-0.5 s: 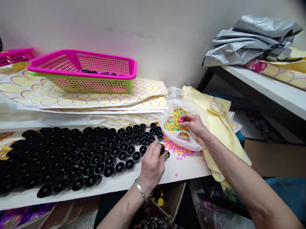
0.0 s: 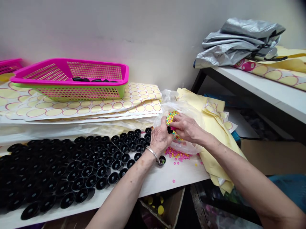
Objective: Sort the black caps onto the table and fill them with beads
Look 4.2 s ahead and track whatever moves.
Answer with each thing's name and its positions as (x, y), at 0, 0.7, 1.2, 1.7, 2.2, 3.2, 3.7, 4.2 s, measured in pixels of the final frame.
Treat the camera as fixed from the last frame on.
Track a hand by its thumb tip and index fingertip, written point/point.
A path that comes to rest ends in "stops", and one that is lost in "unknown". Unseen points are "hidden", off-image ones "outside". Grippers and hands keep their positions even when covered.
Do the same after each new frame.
small black cap: (170, 130) (171, 132) (161, 157) (152, 162) stops
small black cap: (155, 142) (155, 142) (155, 142) (155, 142) (156, 141) (157, 137) (158, 137) (156, 141)
small pink scoop: hidden hidden (180, 126) (177, 126) (173, 126) (163, 133) (166, 131) (169, 129)
left hand: (170, 134)/(167, 118) (173, 135)/(170, 121) (162, 159)/(165, 153) (155, 164)/(154, 158) (154, 144)/(156, 139) (156, 141)/(158, 136) (159, 141)/(159, 139) (157, 145)/(159, 140)
right hand: (174, 129)/(170, 131) (175, 129)/(171, 131) (179, 127)/(177, 129) unknown

